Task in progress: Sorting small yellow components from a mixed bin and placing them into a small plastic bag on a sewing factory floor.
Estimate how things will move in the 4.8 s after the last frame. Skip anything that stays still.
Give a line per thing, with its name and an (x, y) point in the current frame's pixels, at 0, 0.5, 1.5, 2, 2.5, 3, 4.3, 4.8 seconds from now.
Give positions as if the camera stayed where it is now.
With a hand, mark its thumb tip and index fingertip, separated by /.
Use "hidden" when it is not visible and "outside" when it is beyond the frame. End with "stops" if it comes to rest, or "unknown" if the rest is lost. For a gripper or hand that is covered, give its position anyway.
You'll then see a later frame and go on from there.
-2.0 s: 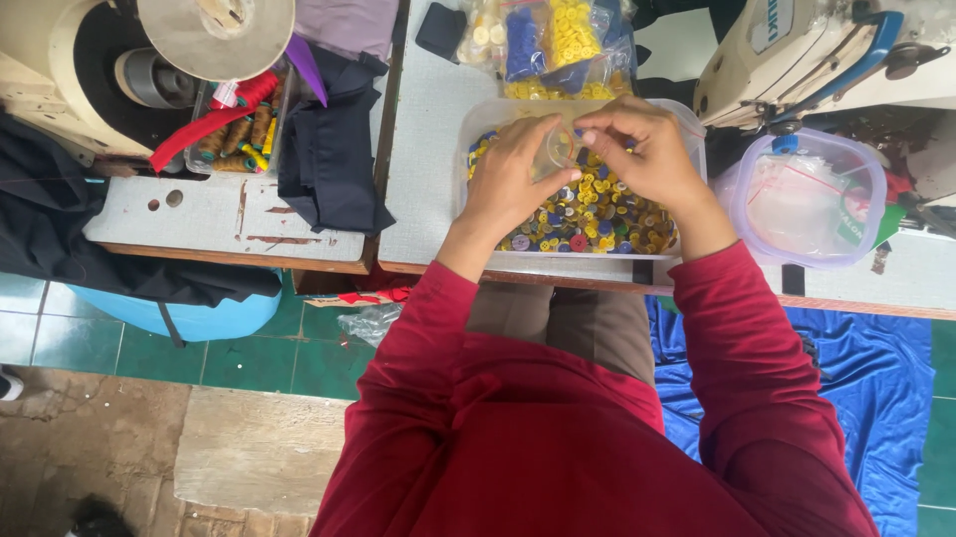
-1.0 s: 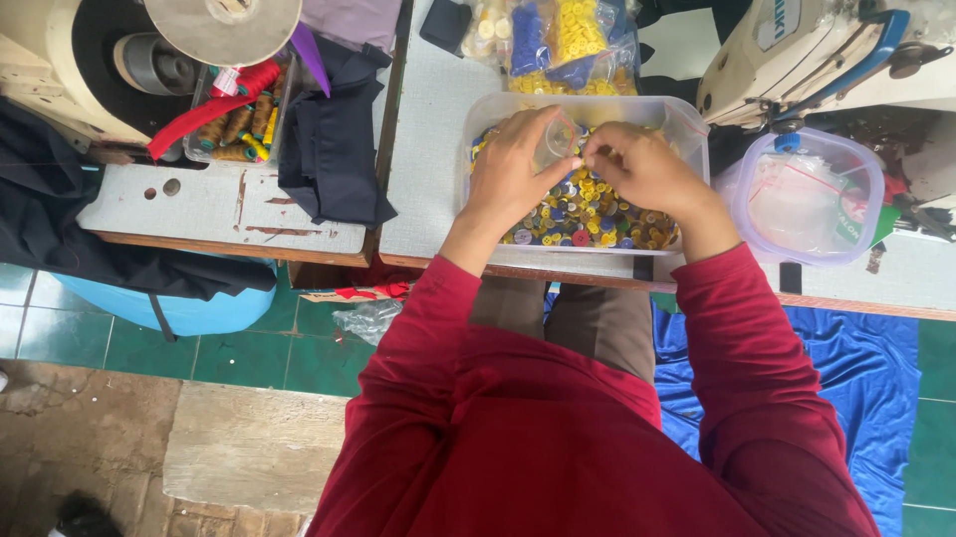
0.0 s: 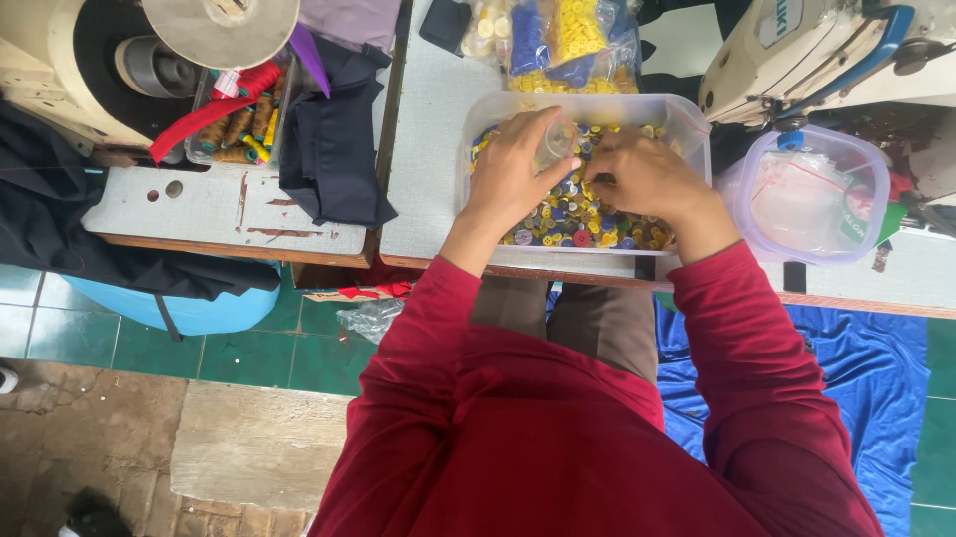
right hand: (596, 186)/(586, 181) (588, 187)/(578, 188) (590, 155)/(587, 149) (598, 134)/(594, 133) (594, 183)/(588, 187) (601, 171)/(595, 168) (597, 158)/(586, 160) (587, 167)/(590, 167)

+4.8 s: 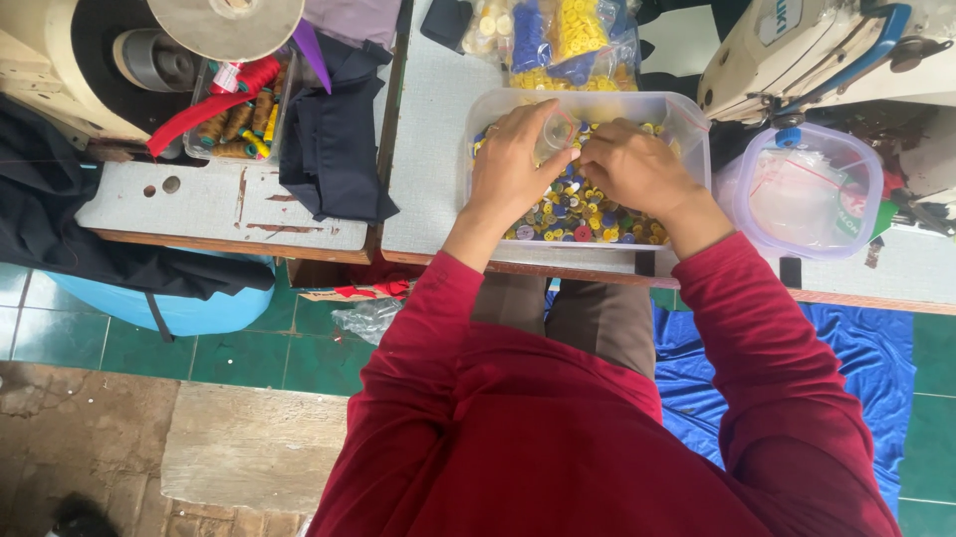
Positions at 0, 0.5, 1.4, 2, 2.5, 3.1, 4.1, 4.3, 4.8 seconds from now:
small clear plastic container: (556, 133) (559, 139) (539, 118) (541, 122) (531, 123) (529, 126) (525, 122) (513, 110) (516, 111)
left hand: (569, 149)/(557, 106) (577, 162)/(564, 108) (562, 133)/(539, 89) (561, 137)/(542, 94) (550, 141)/(535, 98) (547, 142)/(534, 100) (544, 138)/(530, 98) (532, 117)/(516, 82) (536, 123)/(517, 85)
right hand: (585, 164)/(589, 164) (571, 126)/(570, 123) (601, 142)/(584, 161) (571, 148)/(582, 153) (570, 138)/(564, 142) (570, 151)/(583, 157) (567, 116)/(558, 117) (541, 155)/(532, 154) (557, 157)/(561, 155)

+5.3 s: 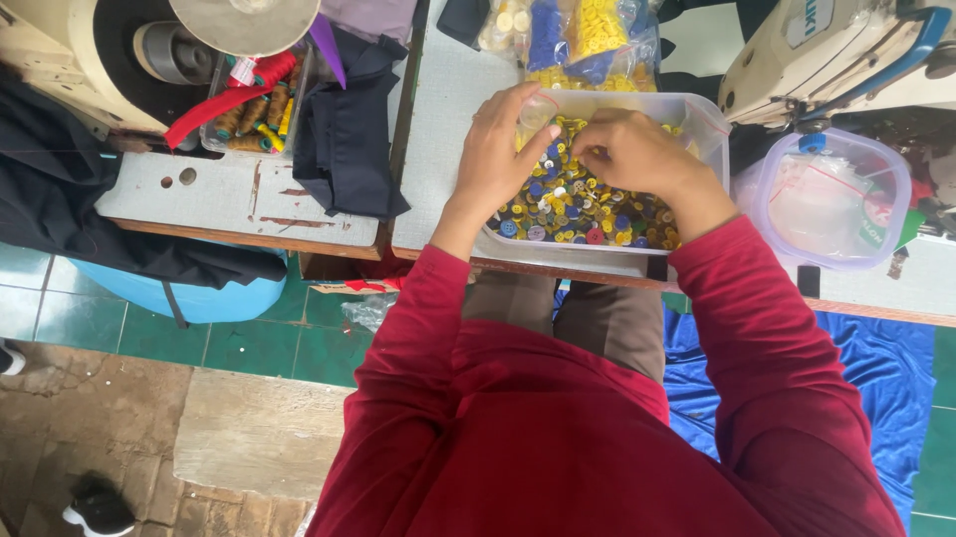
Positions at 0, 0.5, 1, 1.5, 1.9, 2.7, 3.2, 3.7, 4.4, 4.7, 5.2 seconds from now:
small clear plastic container: (536, 113) (537, 115) (536, 117) (545, 129) stops
left hand: (555, 126)/(539, 88) (554, 128)/(538, 89) (555, 130)/(540, 91) (563, 152)/(554, 102) (565, 150)/(554, 101) (565, 151)/(554, 101) (564, 150)/(554, 101) (565, 154)/(554, 103) stops
right hand: (584, 156)/(573, 158) (565, 156)/(565, 150) (574, 147)/(577, 134) (574, 119)/(570, 111) (612, 151)/(603, 157) (615, 146)/(600, 152) (596, 159)/(594, 169) (589, 128)/(589, 127) (617, 183)/(606, 186) (608, 199)/(603, 200) (600, 159)/(599, 160)

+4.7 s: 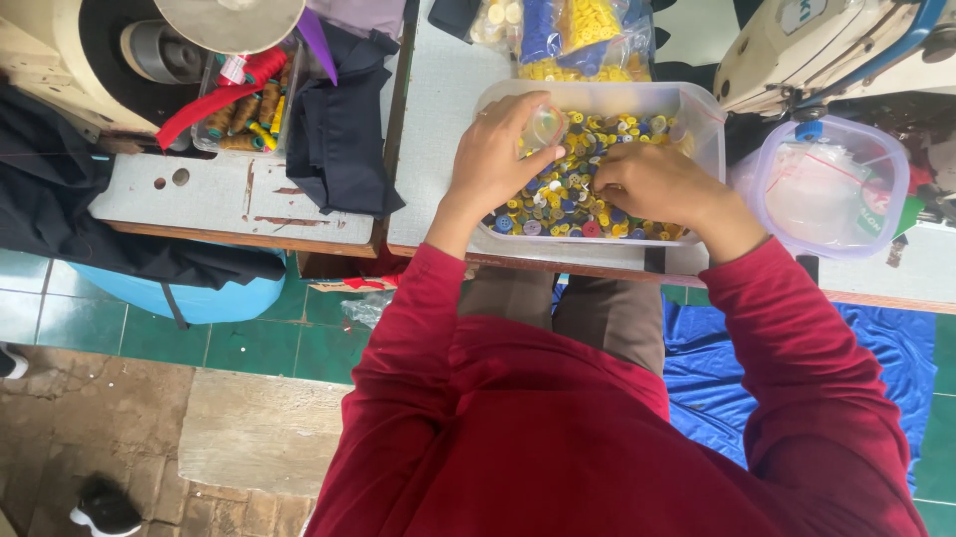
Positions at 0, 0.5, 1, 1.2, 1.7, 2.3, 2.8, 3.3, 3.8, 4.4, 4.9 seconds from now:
right hand: (604, 193)/(599, 194) (595, 153)/(594, 154) (597, 158)/(592, 169) (607, 211)/(607, 206) (601, 157)/(595, 151) (633, 150)/(618, 153) (630, 149)/(619, 158) (619, 151)/(615, 155) (625, 127)/(619, 127) (601, 234)/(591, 251) (609, 115)/(593, 113)

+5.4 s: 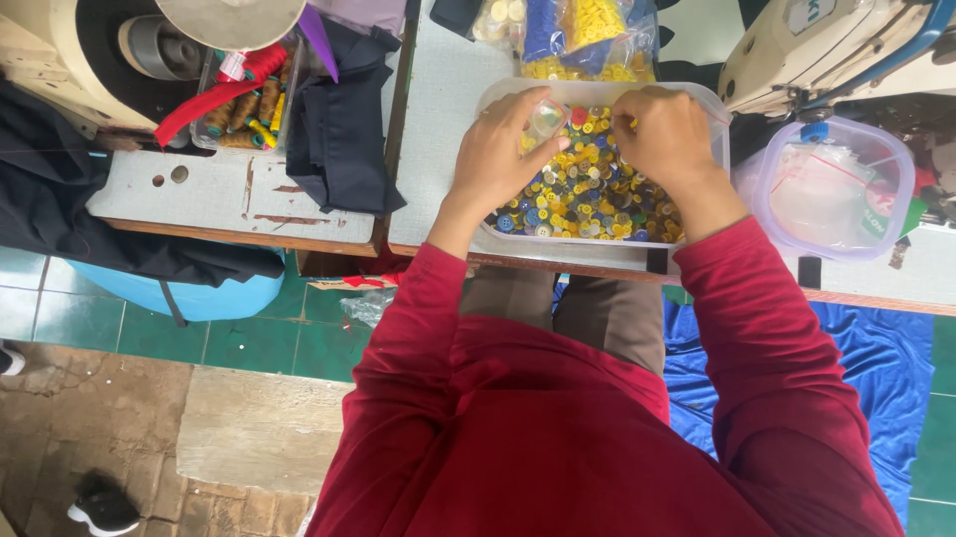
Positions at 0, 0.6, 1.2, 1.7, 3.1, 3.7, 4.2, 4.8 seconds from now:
left hand: (565, 139)/(549, 90) (564, 141)/(551, 92) (564, 140)/(549, 91) (565, 142)/(553, 93) (564, 146)/(555, 97) (567, 152)/(553, 113) stops
right hand: (629, 114)/(619, 118) (611, 119)/(605, 112) (614, 125)/(606, 123) (603, 120)/(598, 118) (585, 129)/(587, 129) (561, 125)/(550, 106) (620, 124)/(616, 125) (578, 114)/(582, 110)

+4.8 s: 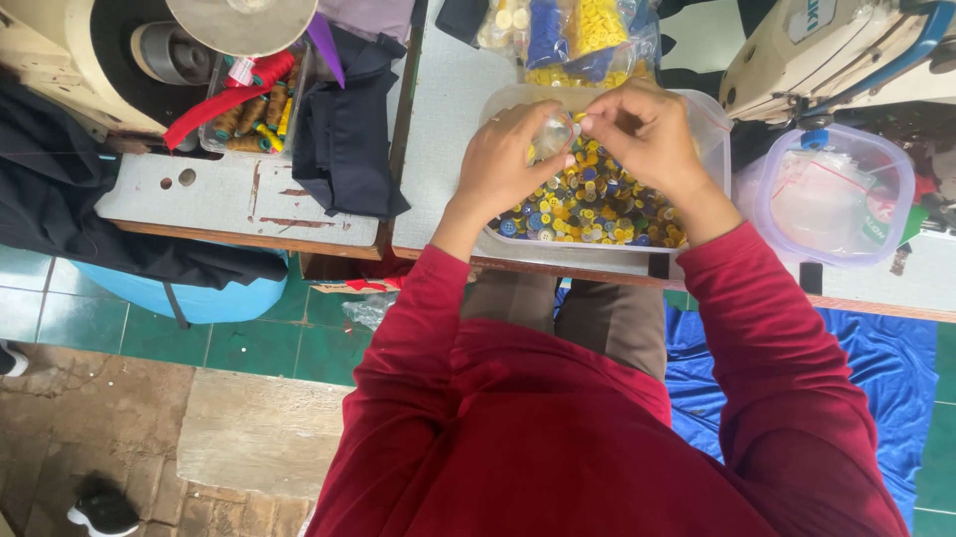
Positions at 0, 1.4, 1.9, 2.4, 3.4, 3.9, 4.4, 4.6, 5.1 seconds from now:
left hand: (569, 157)/(558, 112) (561, 145)/(549, 100) stops
right hand: (582, 119)/(586, 116) (591, 118)/(583, 115) (562, 194)/(533, 177) (603, 130)/(597, 130) (593, 158)/(575, 148) (582, 161)/(575, 161) (601, 129)/(594, 130) (598, 136)/(589, 130) (591, 152)/(586, 141)

